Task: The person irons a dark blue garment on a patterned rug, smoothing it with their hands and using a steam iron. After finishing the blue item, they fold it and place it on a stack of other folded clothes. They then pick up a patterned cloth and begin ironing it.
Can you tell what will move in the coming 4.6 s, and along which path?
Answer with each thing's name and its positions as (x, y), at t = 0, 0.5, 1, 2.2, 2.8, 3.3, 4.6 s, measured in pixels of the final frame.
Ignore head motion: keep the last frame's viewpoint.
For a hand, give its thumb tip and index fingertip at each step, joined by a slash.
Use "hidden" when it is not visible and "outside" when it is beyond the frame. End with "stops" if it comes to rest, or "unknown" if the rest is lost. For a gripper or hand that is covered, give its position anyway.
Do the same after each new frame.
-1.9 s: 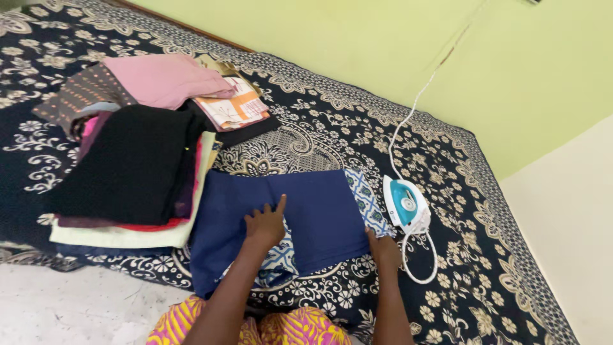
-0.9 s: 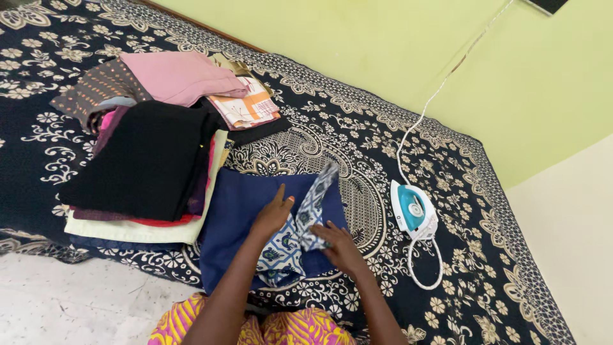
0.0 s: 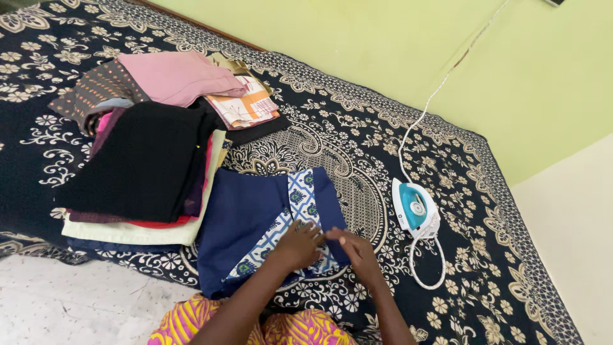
white and teal steam iron: (415, 208) (415, 208) (415, 208) (415, 208) (412, 203) (351, 221) (346, 240)
left hand: (319, 254)/(323, 235) (324, 279)/(325, 250) (323, 281)/(326, 250) (327, 283)/(330, 248) (330, 287)/(336, 251) (325, 295)/(321, 255) (325, 300)/(320, 263)
right hand: (340, 241)/(328, 237) (301, 167)/(301, 152) (306, 157)/(313, 141) (338, 165)/(352, 146) (417, 198)/(435, 190) (365, 215)/(366, 193) (360, 238)/(358, 212)

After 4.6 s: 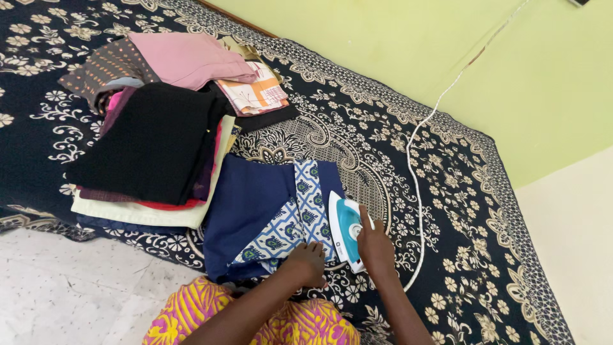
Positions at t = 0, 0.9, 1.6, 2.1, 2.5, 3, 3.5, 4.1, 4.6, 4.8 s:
white and teal steam iron: (351, 231) (353, 216) (375, 199) (326, 229) (312, 187) (319, 220) (318, 181) (332, 202) (336, 206) (334, 232)
left hand: (325, 288)/(321, 251) (325, 286)/(322, 252) (323, 282)/(320, 252) (320, 285)/(310, 273) (322, 283)/(309, 269) (324, 281)/(313, 270) (291, 205)/(289, 197) (285, 206)/(277, 195) (286, 205)/(279, 195) (294, 202)/(288, 193)
right hand: (363, 230)/(364, 205) (365, 215)/(367, 191) (384, 199)/(390, 177) (341, 233)/(337, 205) (324, 184)/(320, 160) (334, 220)/(332, 194) (330, 178)/(327, 154) (346, 199)/(347, 176) (346, 206)/(348, 180) (345, 233)/(347, 205)

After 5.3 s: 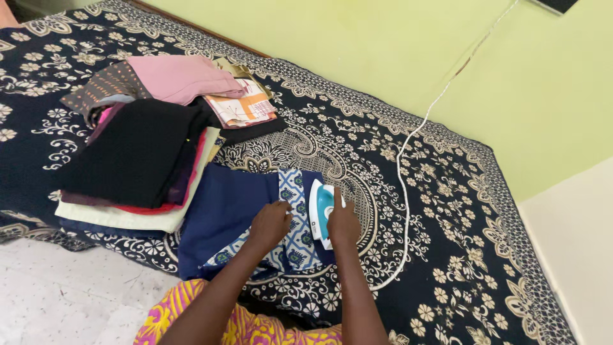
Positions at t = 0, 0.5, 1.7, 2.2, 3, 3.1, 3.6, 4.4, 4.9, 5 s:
dark blue garment with patterned trim: (254, 222) (255, 225) (234, 223) (236, 223) (230, 224) (231, 225) (236, 224) (283, 228) (274, 230) (268, 233)
white and teal steam iron: (326, 212) (362, 232) (363, 229) (342, 224) (354, 229) stops
left hand: (290, 215)/(288, 210) (328, 210)/(320, 206) (214, 223)/(216, 205) (211, 233)/(213, 215) (191, 261)/(170, 249) (192, 262)/(172, 246) (187, 239)/(184, 214) (238, 220)/(236, 196) (230, 212)/(221, 178) (243, 212)/(236, 181)
right hand: (336, 213)/(338, 189) (372, 228)/(375, 204) (371, 225)/(376, 203) (352, 217)/(355, 194) (215, 264)/(230, 225) (196, 284)/(215, 232) (238, 258)/(223, 228) (321, 195)/(321, 184) (312, 202)/(320, 186) (320, 196)/(327, 178)

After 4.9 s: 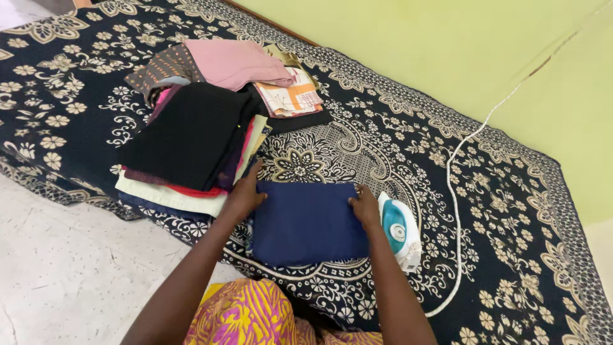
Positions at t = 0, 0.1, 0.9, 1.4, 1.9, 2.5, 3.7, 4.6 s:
white and teal steam iron: (398, 231) (398, 231) (392, 217) (305, 234) (318, 204) (336, 229) (371, 210) (300, 241)
left hand: (268, 198)/(263, 164) (281, 200)/(277, 169) (287, 238)/(283, 207) (285, 232)/(280, 203) (285, 232)/(283, 204) (284, 233)/(286, 205) (285, 231)/(286, 203) (275, 230)/(273, 205)
right hand: (350, 198)/(359, 183) (359, 194)/(369, 176) (404, 217)/(418, 201) (316, 230)/(322, 202) (327, 197)/(329, 173) (348, 226)/(351, 202) (382, 202)/(388, 184) (314, 236)/(313, 209)

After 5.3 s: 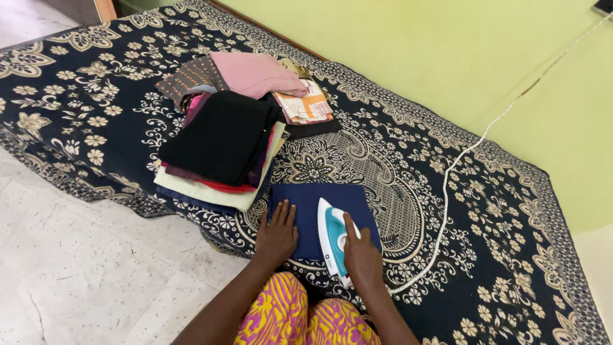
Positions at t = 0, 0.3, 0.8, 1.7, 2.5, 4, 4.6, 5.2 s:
white and teal steam iron: (338, 239) (342, 206) (357, 244) (377, 246) (339, 221) (347, 211) (365, 213) (373, 244)
left hand: (295, 228)/(292, 204) (294, 227)/(292, 203) (296, 229)/(293, 205) (295, 228)/(292, 205) (289, 221)/(288, 207) (290, 227)/(287, 205) (291, 228)/(288, 205) (330, 228)/(325, 202)
right hand: (346, 239)/(346, 213) (349, 202)/(353, 180) (367, 245)/(370, 219) (387, 245)/(392, 222) (356, 220)/(350, 196) (356, 207)/(357, 185) (375, 205)/(378, 185) (384, 244)/(387, 220)

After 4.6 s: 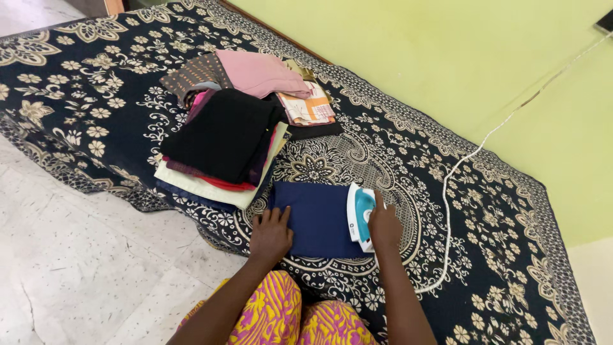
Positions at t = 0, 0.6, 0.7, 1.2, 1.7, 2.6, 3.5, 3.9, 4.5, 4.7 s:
dark blue garment with patterned trim: (318, 219) (318, 219) (318, 219) (318, 219) (318, 219) (316, 220) (319, 219) (384, 152) (337, 192) (339, 192)
white and teal steam iron: (364, 216) (371, 248) (370, 249) (369, 209) (381, 250) (406, 267) (408, 266) stops
left hand: (289, 229)/(287, 206) (329, 230)/(324, 204) (334, 232)/(331, 208) (320, 213)/(318, 190) (323, 213)/(321, 190) (351, 227)/(368, 209) (341, 213)/(349, 208) (385, 132)/(380, 126) (308, 196)/(298, 187) (285, 201)/(277, 193)
right hand: (374, 208)/(377, 189) (382, 248)/(386, 223) (382, 247)/(387, 223) (380, 204)/(384, 185) (393, 249)/(399, 226) (416, 268)/(423, 243) (418, 267)/(424, 244) stops

